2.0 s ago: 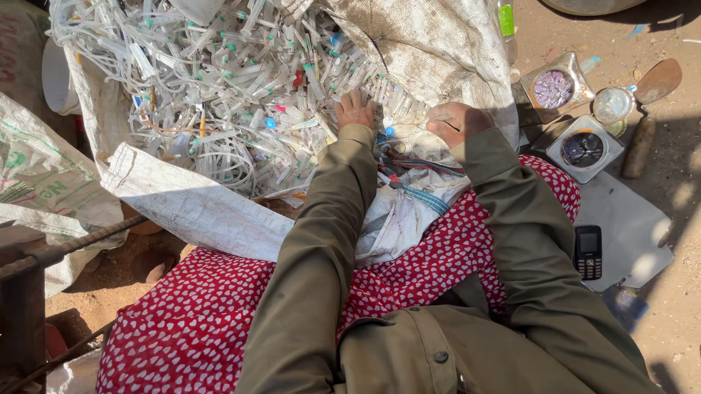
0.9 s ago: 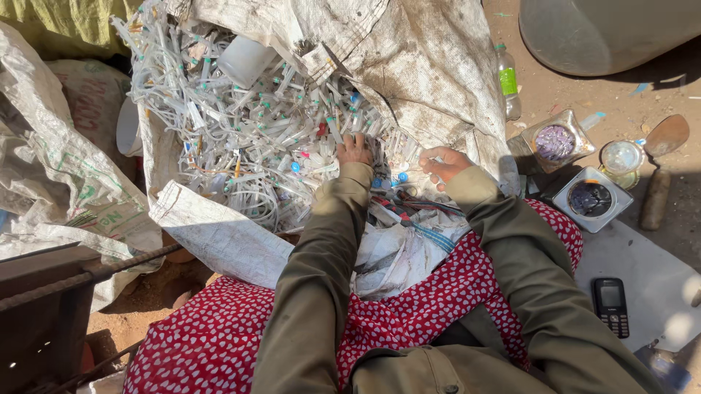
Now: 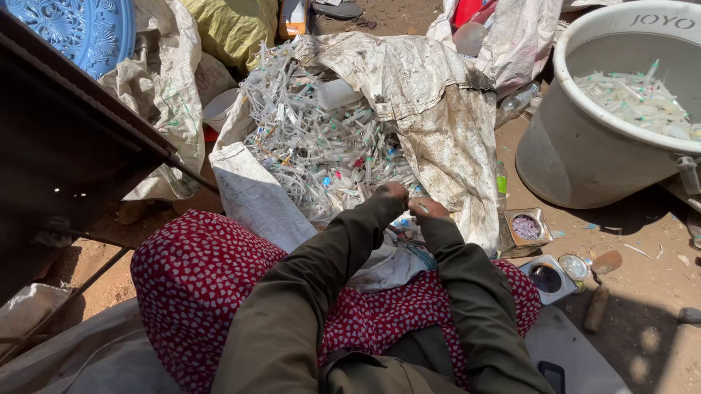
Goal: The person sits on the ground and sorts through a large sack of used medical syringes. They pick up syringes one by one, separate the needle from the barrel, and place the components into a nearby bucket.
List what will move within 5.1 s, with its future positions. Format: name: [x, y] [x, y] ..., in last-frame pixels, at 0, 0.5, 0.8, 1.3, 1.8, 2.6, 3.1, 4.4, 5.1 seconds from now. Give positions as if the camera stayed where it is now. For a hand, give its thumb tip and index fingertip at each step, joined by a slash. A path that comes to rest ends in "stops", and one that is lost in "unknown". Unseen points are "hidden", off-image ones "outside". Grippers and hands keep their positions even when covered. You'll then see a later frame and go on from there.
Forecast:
clear plastic syringe: [419, 207] [417, 210] [471, 201] hidden hidden hidden hidden hidden hidden
handful of clear syringe barrels: hidden hidden hidden hidden hidden [351, 183] [337, 172] [353, 175] [387, 204]
left hand: [407, 204]/[404, 201] [420, 215]/[412, 207] [401, 210]/[397, 206] [386, 205]/[385, 206] [402, 213]/[408, 211] [338, 174]/[355, 171] [322, 163]/[339, 162] [341, 168]/[357, 168] [391, 196]/[399, 196]
right hand: [411, 203]/[409, 203] [418, 206]/[419, 209] [484, 187]/[472, 191] [560, 287]/[565, 287] [478, 212]/[485, 207] [408, 178]/[411, 183] [402, 195]/[405, 179] [395, 198]/[395, 191] [402, 212]/[400, 209]

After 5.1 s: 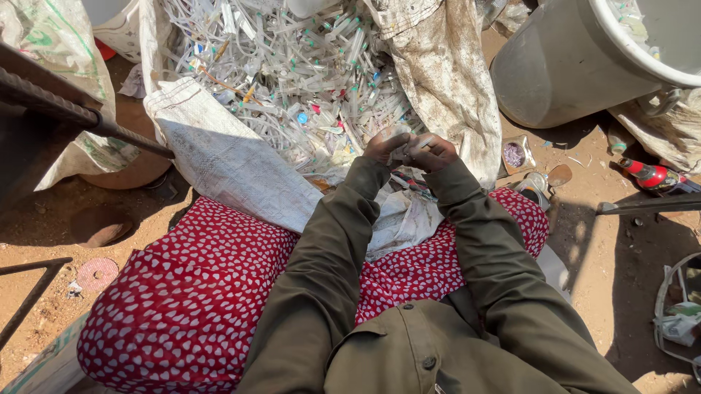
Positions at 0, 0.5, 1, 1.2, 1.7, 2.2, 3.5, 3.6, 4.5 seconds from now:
handful of clear syringe barrels: [399, 142] [391, 147] [534, 16] hidden hidden hidden hidden hidden hidden
left hand: [407, 133]/[411, 131] [393, 137]/[397, 133] [511, 59]/[519, 5] outside [405, 144]/[410, 149] [415, 145]/[414, 154] [384, 123]/[389, 126] [381, 122]/[386, 125] [331, 111]/[340, 117]
right hand: [417, 152]/[414, 148] [448, 133]/[438, 139] [420, 131]/[413, 136] [419, 141]/[415, 140] [429, 139]/[427, 129] [434, 129]/[432, 121] [533, 194]/[536, 192] [528, 199]/[530, 199] [375, 144]/[376, 128]

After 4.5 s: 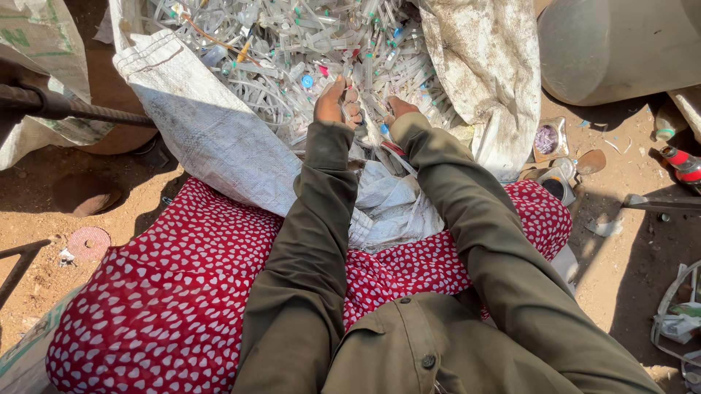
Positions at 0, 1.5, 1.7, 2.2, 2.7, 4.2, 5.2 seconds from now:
clear plastic syringe: hidden [451, 125] [447, 127] [454, 134] [475, 139] [556, 148] hidden
bunch of thin syringes: hidden hidden hidden hidden hidden [419, 154] [360, 95]
left hand: [338, 76]/[348, 83] [431, 132]/[430, 131] [428, 132]/[429, 136] [437, 138]/[435, 149] [437, 141]/[431, 150] [417, 120]/[434, 137] [333, 60]/[355, 63]
right hand: [386, 117]/[389, 98] [455, 124]/[447, 127] [456, 123]/[445, 127] [447, 136]/[437, 137] [504, 110]/[485, 116] [548, 155]/[543, 156] [394, 96]/[401, 88]

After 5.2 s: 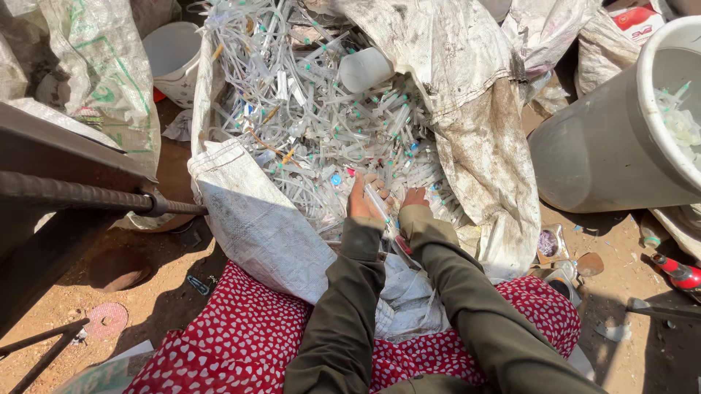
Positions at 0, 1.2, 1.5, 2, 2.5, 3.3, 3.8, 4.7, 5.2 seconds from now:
bunch of thin syringes: [377, 204] [411, 232] [414, 244] [417, 260] [427, 263] [414, 248] [410, 242] [414, 244] [416, 235]
left hand: [355, 174]/[373, 176] [399, 202]/[422, 209] [412, 209]/[428, 221] [435, 232]/[435, 234] [441, 239]/[439, 256] [405, 212]/[429, 224] [392, 207]/[426, 215] stops
right hand: [405, 199]/[411, 193] [434, 238]/[430, 227] [463, 245]/[459, 241] [442, 241]/[445, 240] [449, 237]/[438, 241] [575, 278]/[579, 277] [592, 275]/[598, 277] [435, 262]/[439, 258] [423, 270]/[427, 261]

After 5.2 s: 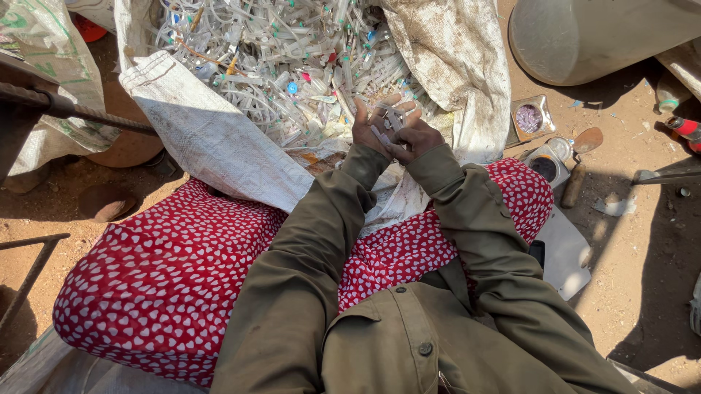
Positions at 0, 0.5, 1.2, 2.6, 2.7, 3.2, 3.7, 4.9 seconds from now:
thin clear syringe: hidden hidden [470, 107] [446, 135] [447, 125] [430, 113] [420, 110] hidden
left hand: [353, 101]/[397, 99] [358, 106]/[398, 104] [350, 102]/[394, 101] outside outside [427, 104]/[437, 100] [413, 94]/[423, 93] [537, 136]/[538, 124]
right hand: [390, 149]/[394, 140] [387, 140]/[398, 128] [476, 104]/[468, 105] [447, 112]/[442, 108] [455, 115]/[448, 114] [434, 119]/[428, 124] [420, 114]/[416, 120] [439, 151]/[436, 150]

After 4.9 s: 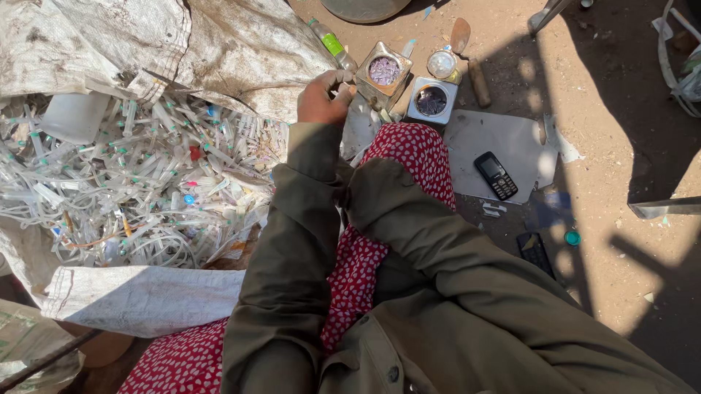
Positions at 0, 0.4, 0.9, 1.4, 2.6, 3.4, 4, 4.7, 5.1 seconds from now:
left hand: [350, 93]/[346, 81] [265, 149]/[273, 144] [284, 154]/[281, 155] [169, 163]/[171, 167] [244, 149]/[251, 149] [167, 173]/[173, 166] [204, 157]/[206, 150] [276, 138]/[285, 140] [282, 153]/[292, 162]
right hand: [298, 163]/[299, 162] [291, 153]/[281, 142] [291, 163]/[283, 141] [282, 171]/[286, 169] [385, 80]/[386, 65] [270, 136]/[270, 126] [249, 145]/[255, 142] [253, 141]/[248, 137] [272, 150]/[270, 147]

